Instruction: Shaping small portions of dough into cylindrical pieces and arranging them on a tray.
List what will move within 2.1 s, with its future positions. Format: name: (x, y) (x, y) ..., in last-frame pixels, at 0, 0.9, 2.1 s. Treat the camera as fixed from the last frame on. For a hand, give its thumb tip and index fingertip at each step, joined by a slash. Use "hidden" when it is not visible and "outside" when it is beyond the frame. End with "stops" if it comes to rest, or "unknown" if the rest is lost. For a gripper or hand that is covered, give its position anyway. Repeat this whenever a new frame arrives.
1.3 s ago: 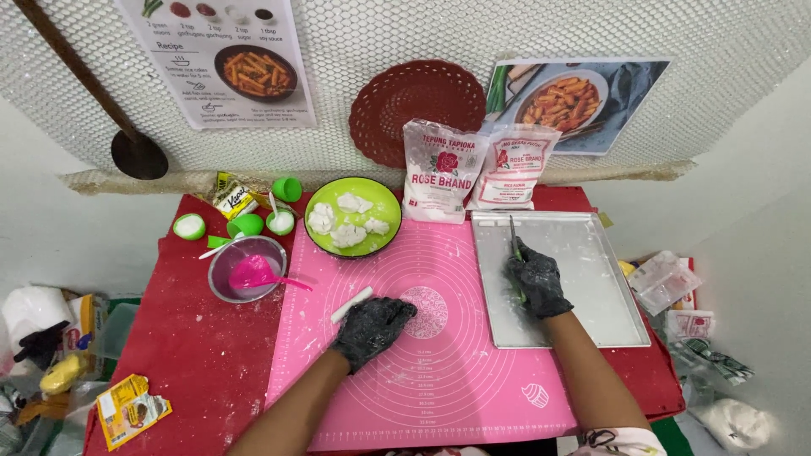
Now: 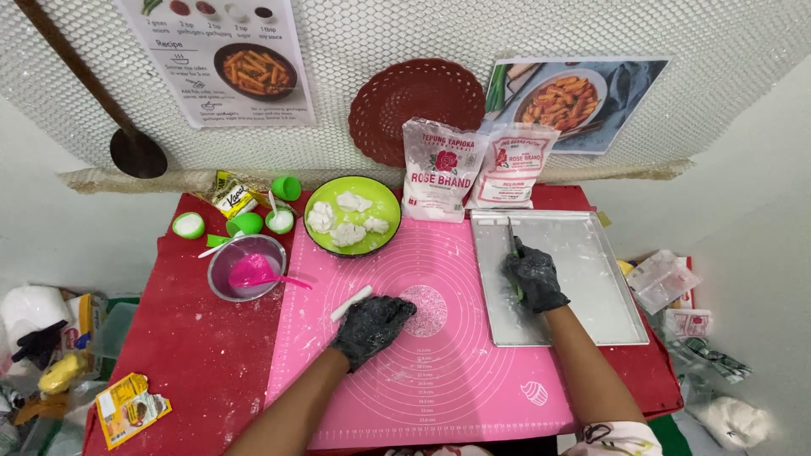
knife with green handle: (512, 247) (494, 258) (467, 271)
left hand: (412, 312)/(401, 316) (410, 309)/(401, 311) (412, 303)/(407, 281)
right hand: (505, 255)/(513, 245) (490, 277)/(499, 262) (474, 296)/(476, 280)

